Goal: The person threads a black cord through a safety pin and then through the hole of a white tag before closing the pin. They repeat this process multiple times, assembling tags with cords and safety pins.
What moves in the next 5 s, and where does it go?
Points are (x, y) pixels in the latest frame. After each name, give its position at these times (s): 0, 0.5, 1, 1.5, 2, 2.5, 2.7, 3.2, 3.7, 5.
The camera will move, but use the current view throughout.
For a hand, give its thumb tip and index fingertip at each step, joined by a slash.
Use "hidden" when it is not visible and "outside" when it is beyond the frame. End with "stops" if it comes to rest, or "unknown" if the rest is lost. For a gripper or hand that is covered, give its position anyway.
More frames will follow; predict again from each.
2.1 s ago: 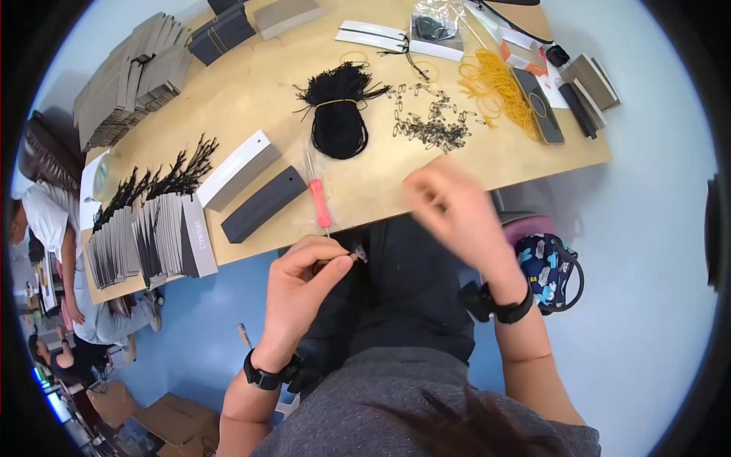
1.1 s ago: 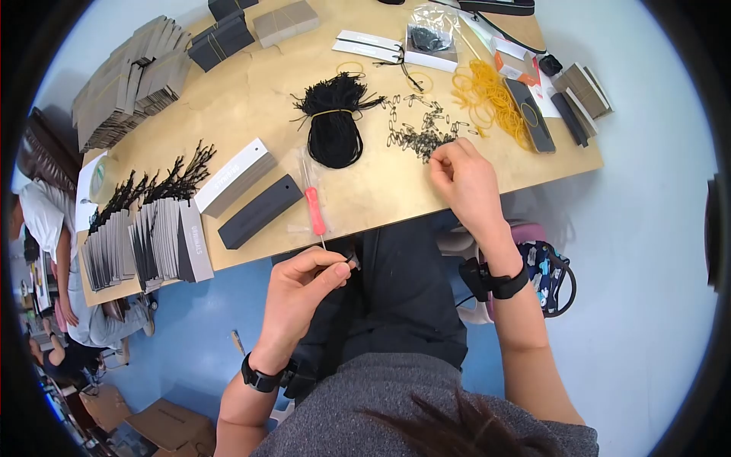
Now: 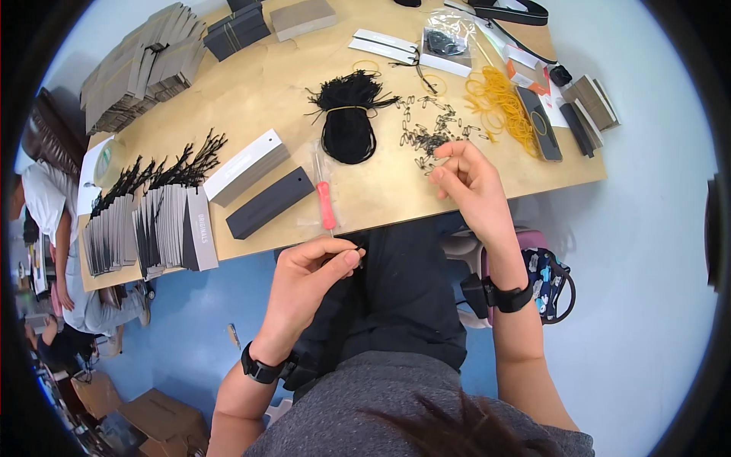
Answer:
black cord: (358, 251) (356, 244) (356, 245) (352, 246) (342, 251) (357, 260) (345, 257) (348, 269) hidden (354, 263)
small metal safety pin: (435, 168) (369, 240) (359, 246) hidden hidden hidden (346, 257) hidden hidden hidden
right hand: (437, 171)/(437, 155) (378, 229)/(381, 224) (365, 242)/(369, 236) (369, 254)/(367, 244) (359, 251)/(365, 247) (365, 265)/(368, 260) (368, 256)/(365, 245) (363, 267)/(358, 258) (362, 265)/(356, 255) (370, 264)/(372, 256)

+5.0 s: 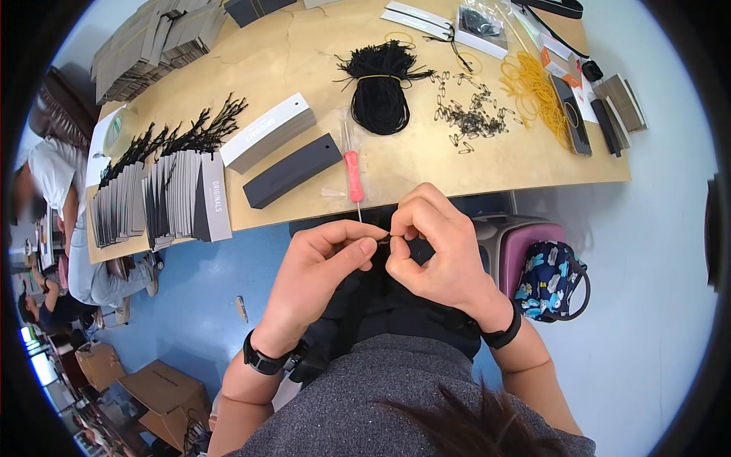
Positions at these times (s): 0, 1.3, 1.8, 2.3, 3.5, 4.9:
black cord: (384, 240) (372, 238) (374, 247) (386, 259) (372, 250) (356, 254)
white paper tag: (264, 126) (278, 113) (306, 152) (317, 200) (351, 256) (333, 264)
left hand: (372, 243)/(383, 233) (277, 118)/(272, 90) (310, 164)/(300, 138) (317, 212)/(313, 179) (352, 263)/(358, 249) (342, 267)/(347, 243)
right hand: (401, 242)/(405, 234) (386, 244)/(387, 246) (390, 256)/(393, 255) (401, 267)/(402, 264) (385, 262)/(390, 256) (366, 277)/(373, 272)

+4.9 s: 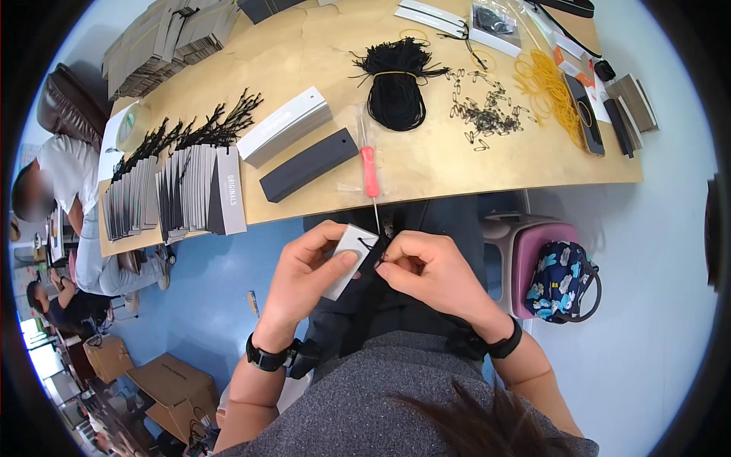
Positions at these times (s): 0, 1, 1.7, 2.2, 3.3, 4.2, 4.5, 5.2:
black cord: (371, 249) (224, 121) hidden hidden hidden hidden hidden hidden
white paper tag: (348, 258) (228, 179) (223, 180) (226, 186) stops
black cord: hidden hidden hidden (409, 190) (394, 221) (399, 203) (399, 202) (396, 218)
small metal safety pin: hidden hidden hidden hidden (483, 148) (412, 201) (404, 202) hidden
left hand: (357, 261)/(363, 238) (215, 173)/(209, 138) (205, 176)/(193, 148) (386, 173)/(416, 183) (391, 226)/(393, 221) (391, 205)/(392, 198) (388, 206)/(391, 199) (376, 227)/(387, 221)
right hand: (381, 272)/(388, 267) (417, 272)/(397, 251) (410, 122)/(412, 116) (410, 254)/(408, 242) (494, 157)/(493, 151) (420, 194)/(431, 196) (412, 195)/(423, 200) (420, 210)/(425, 199)

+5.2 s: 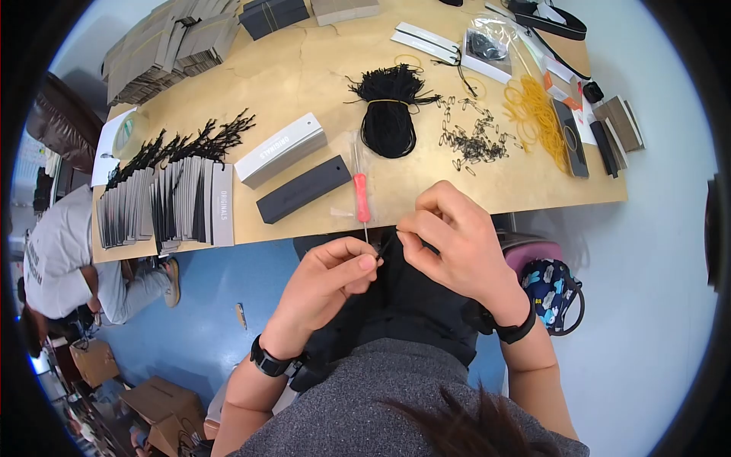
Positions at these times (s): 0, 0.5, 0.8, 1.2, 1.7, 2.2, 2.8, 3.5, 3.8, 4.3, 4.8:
black cord: (386, 244) (387, 245) (386, 258) (383, 267) (377, 263) (376, 248) (386, 258) (384, 254) (376, 233) (386, 258) (380, 274)
white paper tag: (278, 145) (278, 145) (278, 145) (278, 145) (278, 145) (278, 145) (278, 145) (278, 145) (278, 145) (314, 160) (320, 172)
left hand: (367, 252)/(377, 246) (376, 259)/(384, 248) (376, 266)/(379, 254) (369, 262)/(379, 258) (371, 263)/(379, 262) (369, 253)/(370, 249) (375, 263)/(381, 254) (366, 254)/(371, 248) (343, 206)/(341, 175) (315, 172)/(308, 145) (321, 180)/(316, 159)
right hand: (409, 237)/(414, 228) (394, 261)/(406, 257) (392, 264)/(404, 250) (391, 265)/(393, 254) (392, 273)/(395, 262) (388, 264)/(392, 250) (391, 266)/(396, 257) (422, 258)/(420, 198) (390, 246)/(389, 250) (400, 270)/(403, 271) (395, 288)/(399, 288)

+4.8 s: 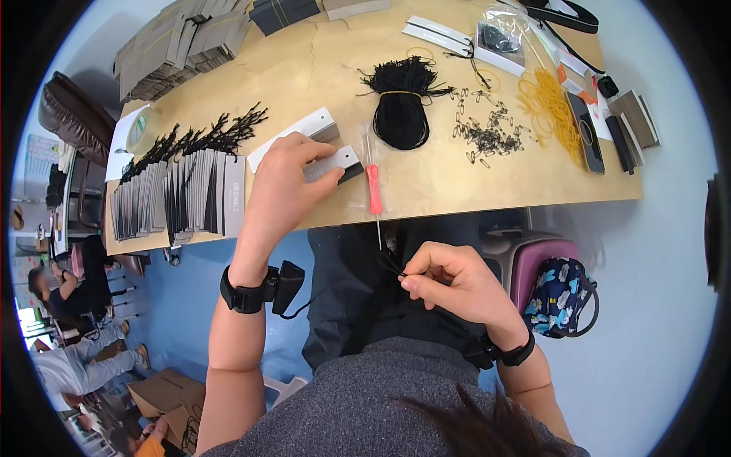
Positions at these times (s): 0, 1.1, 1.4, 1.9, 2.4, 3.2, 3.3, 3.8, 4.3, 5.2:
black cord: (391, 266) (393, 281) (393, 282) (404, 273) (384, 259) (376, 269) (376, 270) (367, 274) (372, 268) (239, 148)
white paper tag: (331, 163) (332, 161) (328, 159) (370, 254) (371, 253) (359, 274) (358, 276) (350, 276) (350, 272) (237, 180)
left hand: (333, 171)/(327, 150) (334, 169)/(327, 152) (331, 168)/(327, 144) (367, 266)/(369, 237) (369, 265)/(366, 235) (361, 279)/(371, 264) (359, 282)/(369, 267) (358, 282)/(361, 267) (353, 278)/(359, 261) (233, 187)/(227, 158)
right hand: (405, 281)/(409, 281) (406, 297)/(412, 299) (406, 298)/(412, 297) (419, 287)/(424, 286) (399, 278)/(406, 276) (393, 279)/(395, 267) (399, 262)/(398, 247) (399, 273)/(404, 305) (384, 279)/(387, 279) (420, 194)/(419, 186)

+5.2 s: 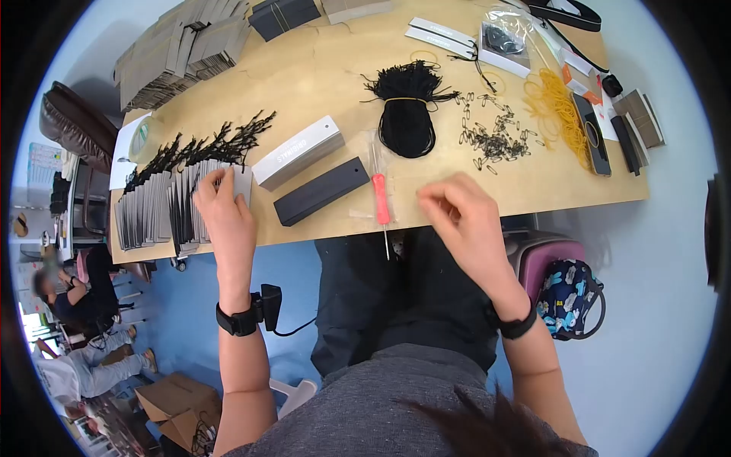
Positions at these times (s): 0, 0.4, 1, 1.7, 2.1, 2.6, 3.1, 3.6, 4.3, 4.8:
white paper tag: (242, 190) (245, 209) stops
black cord: hidden hidden (398, 230) (406, 266) (416, 265) (393, 245) (404, 240) (402, 248) stops
small metal safety pin: hidden hidden hidden hidden hidden (494, 165) (414, 241) hidden hidden hidden
left hand: (238, 197)/(231, 168) (343, 236)/(352, 213) (390, 214)/(408, 217) (401, 278)/(412, 276) (401, 273)/(408, 268) (388, 247)/(391, 244) (391, 241)/(394, 238) (393, 246)/(398, 246) (393, 257)/(396, 250) (383, 257)/(392, 246)
right hand: (427, 204)/(426, 196) (421, 168)/(423, 162) (394, 321)/(391, 311) (423, 272)/(425, 254) (424, 271)/(427, 262) (497, 171)/(504, 171) (421, 232)/(417, 255) (421, 247)/(426, 227) (416, 259)/(427, 256) (422, 244)/(434, 240)

